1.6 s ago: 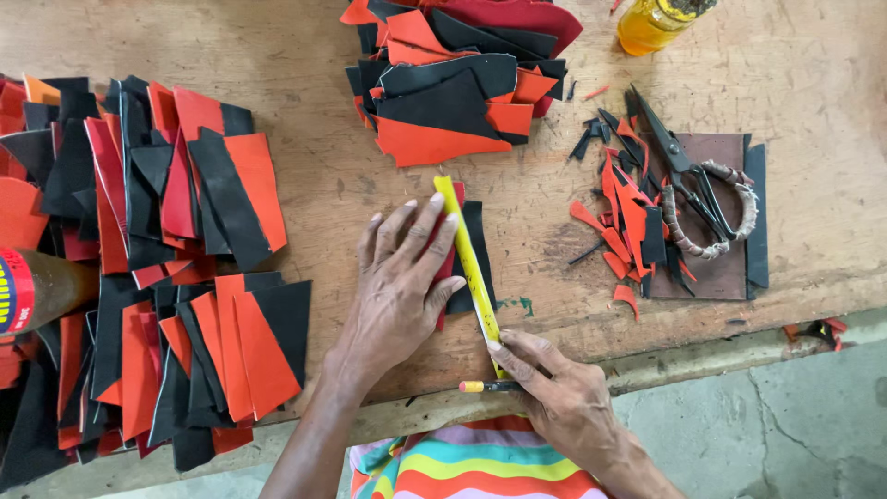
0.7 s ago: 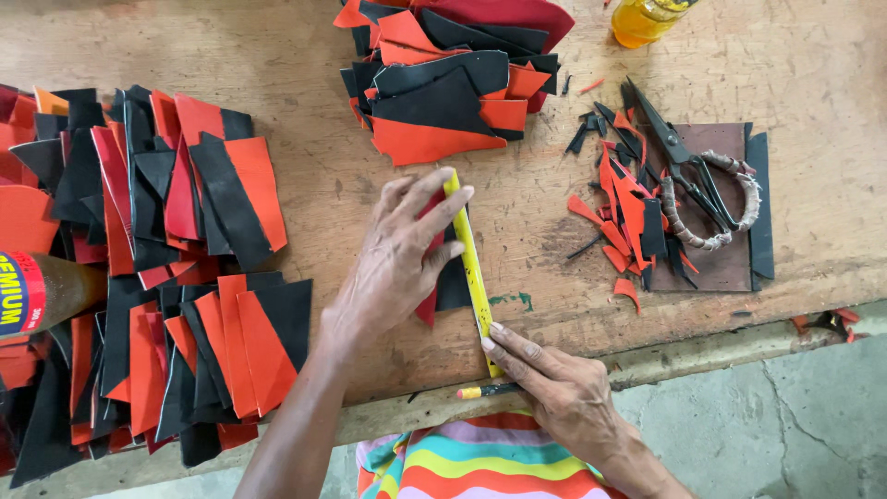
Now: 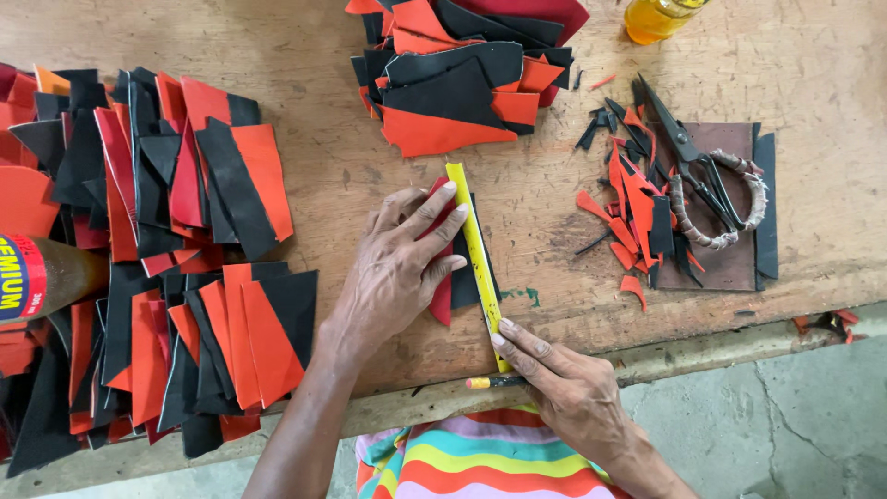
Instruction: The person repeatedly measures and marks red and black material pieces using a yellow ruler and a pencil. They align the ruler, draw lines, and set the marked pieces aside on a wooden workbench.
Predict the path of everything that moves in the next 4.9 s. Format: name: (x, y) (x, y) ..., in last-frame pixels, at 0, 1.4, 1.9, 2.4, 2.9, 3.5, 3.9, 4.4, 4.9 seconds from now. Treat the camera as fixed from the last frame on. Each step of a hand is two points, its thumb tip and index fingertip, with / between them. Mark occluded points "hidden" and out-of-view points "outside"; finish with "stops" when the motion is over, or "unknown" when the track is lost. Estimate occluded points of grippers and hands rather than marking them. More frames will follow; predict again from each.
black pencil with eraser: (509, 380) (514, 383) (513, 383) (513, 385) (514, 385) (511, 380) (623, 294) (582, 280) (565, 284)
left hand: (462, 266)/(463, 210) (468, 276)/(467, 220) (338, 207)/(306, 172) (344, 214)/(329, 179) (477, 283)/(472, 227) (478, 280)/(468, 222) (479, 285)/(462, 222) (483, 300)/(462, 219) (479, 299)/(457, 216)
right hand: (528, 375)/(498, 335) (528, 381)/(502, 339) (532, 380)/(503, 341) (533, 381)/(503, 343) (532, 374)/(503, 341) (534, 377)/(500, 338) (614, 305)/(581, 299) (525, 299)/(529, 283) (510, 299)/(519, 286)

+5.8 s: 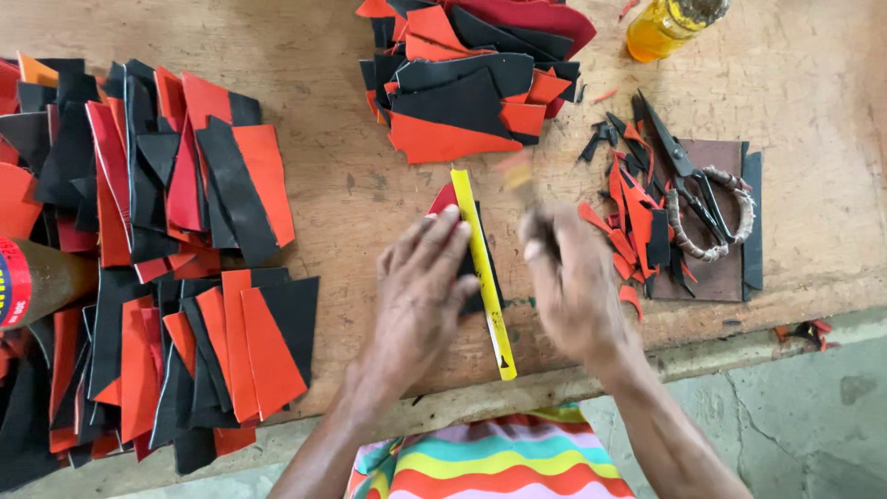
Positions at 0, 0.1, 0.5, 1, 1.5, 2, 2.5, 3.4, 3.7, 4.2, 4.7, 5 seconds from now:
yellow ruler: (484, 274) (483, 273) (515, 260) (577, 250) (580, 246) (586, 255) (523, 293) (521, 295) (515, 293) stops
black pencil with eraser: (535, 215) (492, 284) (542, 312) (611, 291) (613, 291) (627, 300) (534, 347) (667, 330) (619, 301) (607, 296) (610, 286) (621, 259)
left hand: (474, 283)/(464, 223) (438, 254)/(432, 211) (421, 222)/(422, 191) (431, 258)/(428, 216) (337, 223)/(341, 194) (464, 317)/(434, 212) (529, 299)/(509, 229) (522, 310)/(510, 235) (514, 311)/(504, 233) stops
right hand: (524, 242)/(528, 237) (495, 327)/(529, 293) (553, 341)/(556, 327) (606, 311)/(611, 301) (609, 309)/(617, 297) (615, 322)/(613, 307) (542, 361)/(542, 352) (602, 318)/(579, 313) (554, 303)/(561, 293) (544, 294)/(551, 288) (542, 282)/(553, 277) (552, 257)/(562, 252)

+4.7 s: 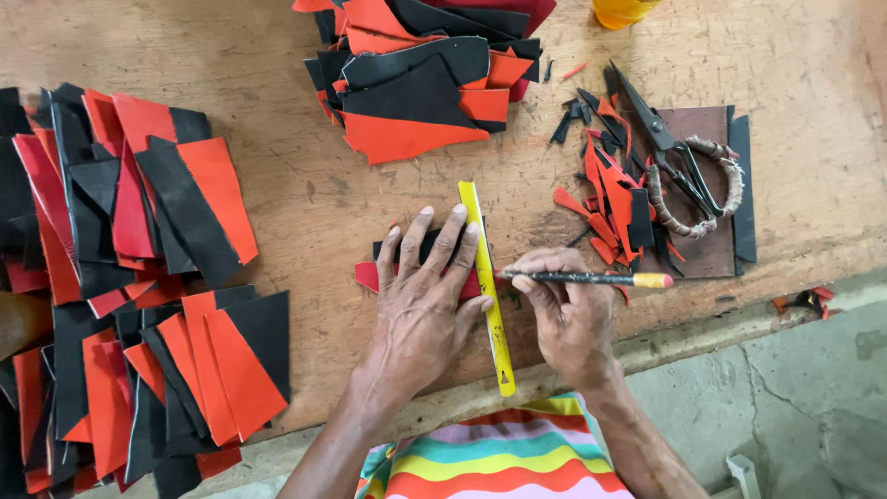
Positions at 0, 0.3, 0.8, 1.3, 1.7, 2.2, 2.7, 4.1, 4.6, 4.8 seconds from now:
yellow ruler: (488, 288) (488, 290) (486, 288) (486, 288) (477, 266) (539, 264) (537, 259) (459, 284) stops
black pencil with eraser: (586, 277) (596, 249) (568, 212) (586, 227) (496, 294) (544, 320) (545, 373) (501, 422) (502, 416) (501, 415)
red and black joined leather piece: (445, 269) (445, 269) (445, 269) (445, 269) (444, 265) (426, 249) (430, 249) (437, 263) stops
left hand: (487, 305)/(470, 229) (488, 306)/(471, 230) (485, 306)/(469, 227) (482, 305)/(468, 230) (442, 287)/(420, 221) (367, 226)/(372, 209) (371, 229)/(362, 189) (422, 243)/(421, 188) (418, 251)/(423, 196) (418, 251)/(422, 195)
right hand: (517, 277)/(528, 271) (526, 251)/(536, 245) (505, 218)/(515, 213) (520, 235)/(528, 230) (493, 339)/(524, 299) (539, 350)/(562, 307) (569, 380)/(538, 315) (498, 397)/(488, 372) (511, 386)/(490, 369) (506, 387)/(490, 366)

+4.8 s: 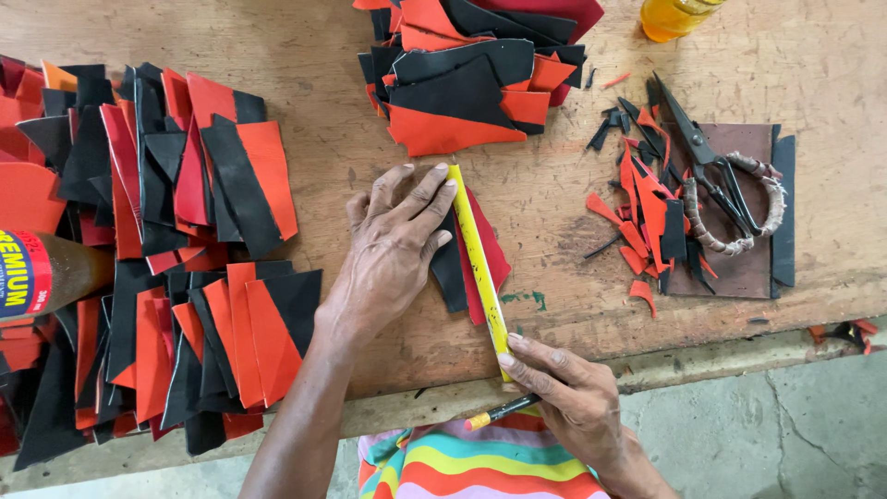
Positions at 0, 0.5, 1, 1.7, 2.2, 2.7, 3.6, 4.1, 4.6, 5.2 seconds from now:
left hand: (444, 239)/(452, 185) (443, 239)/(452, 182) (426, 225)/(454, 190) (437, 216)/(456, 189) (434, 209)/(455, 189) (434, 196)/(452, 187) (437, 194)/(456, 187) (428, 198)/(455, 187) (429, 209)/(453, 199) (476, 247)/(449, 184)
right hand: (520, 381)/(505, 356) (529, 376)/(507, 352) (538, 381)/(508, 350) (539, 378)/(510, 349) (533, 375)/(511, 347) (540, 377)/(513, 347) (532, 377)/(512, 346) (536, 376)/(513, 347) (538, 376)/(515, 347) (544, 377)/(516, 345)

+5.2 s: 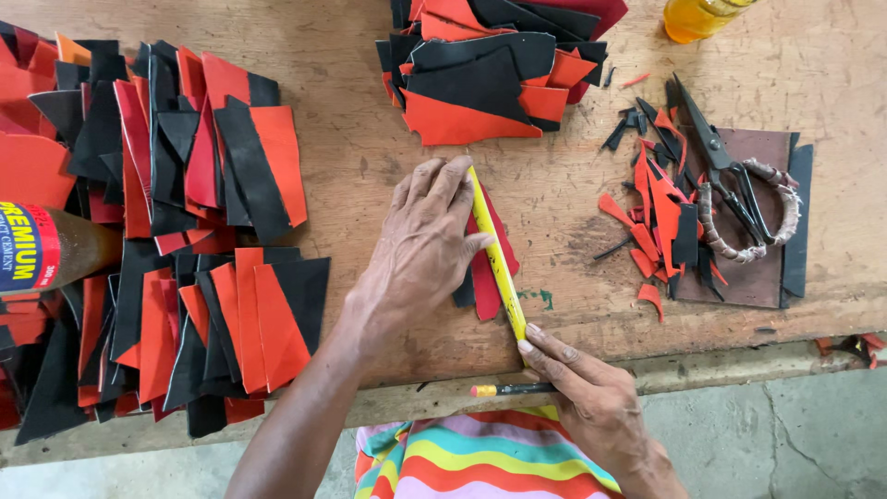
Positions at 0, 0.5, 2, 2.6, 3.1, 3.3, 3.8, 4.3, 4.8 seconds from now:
yellow ruler: (499, 263) (498, 261) (496, 264) (556, 267) (633, 239) (611, 265) (525, 290) (530, 296) (529, 295)
black pencil with eraser: (525, 388) (679, 329) (601, 189) (590, 306) (671, 299) (649, 321) (534, 364) (521, 374) (521, 375)
red and black joined leather piece: (477, 258) (477, 258) (477, 258) (468, 277) (485, 252) stops
left hand: (492, 241)/(469, 176) (491, 254)/(465, 186) (498, 276)/(477, 208) (437, 294)/(416, 201) (468, 294)/(465, 208) (474, 300)/(465, 211) (519, 293)/(518, 232) (527, 297)/(530, 232) (524, 296)/(532, 234)
right hand: (553, 375)/(527, 342) (617, 327)/(578, 304) (551, 198)/(542, 194) (593, 336)/(609, 325) (649, 325)/(650, 316) (627, 347)/(626, 337) (512, 385)/(547, 368) (513, 414)/(549, 339) (513, 414)/(549, 336)

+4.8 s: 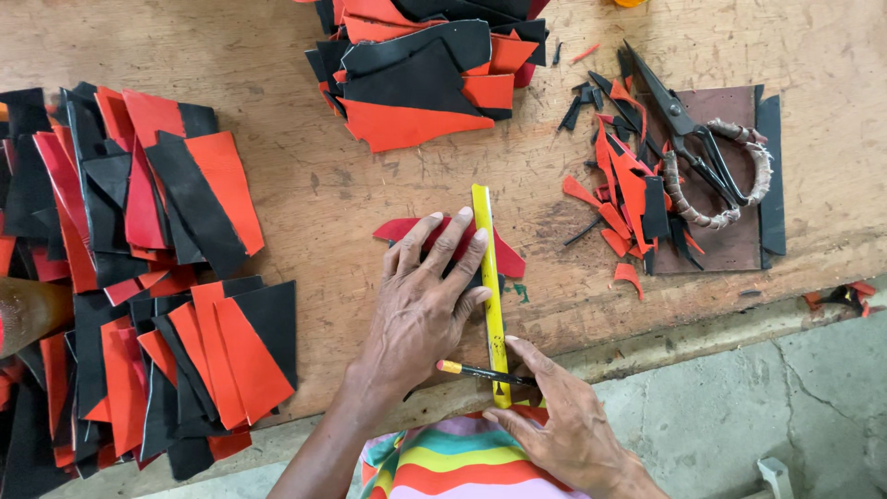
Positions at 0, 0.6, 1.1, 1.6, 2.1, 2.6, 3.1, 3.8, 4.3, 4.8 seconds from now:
yellow ruler: (492, 295) (491, 295) (490, 294) (485, 295) (483, 292) (486, 296) (558, 255) (553, 261) (564, 259) (566, 261)
black pencil with eraser: (495, 376) (497, 377) (650, 305) (591, 295) (581, 262) (489, 296) (568, 252) (529, 310) (541, 302) (552, 333)
red and black joined leather piece: (456, 254) (456, 254) (456, 254) (456, 254) (456, 254) (456, 254) (456, 254) (433, 277) (475, 238) (505, 244)
left hand: (484, 297)/(483, 234) (493, 300)/(480, 234) (489, 297)/(476, 232) (483, 294)/(473, 229) (482, 292)/(473, 229) (436, 257)/(431, 205) (298, 226)/(290, 187) (444, 315)/(410, 257) (465, 236)/(471, 176) (573, 183)/(601, 150)
right hand: (492, 416)/(518, 333) (495, 411)/(519, 330) (582, 331)/(566, 313) (518, 293)/(527, 287) (509, 264)/(521, 254) (493, 322)/(519, 287) (550, 285)/(573, 264) (523, 369)/(532, 294) (544, 341)/(573, 298) (545, 368)/(558, 312)

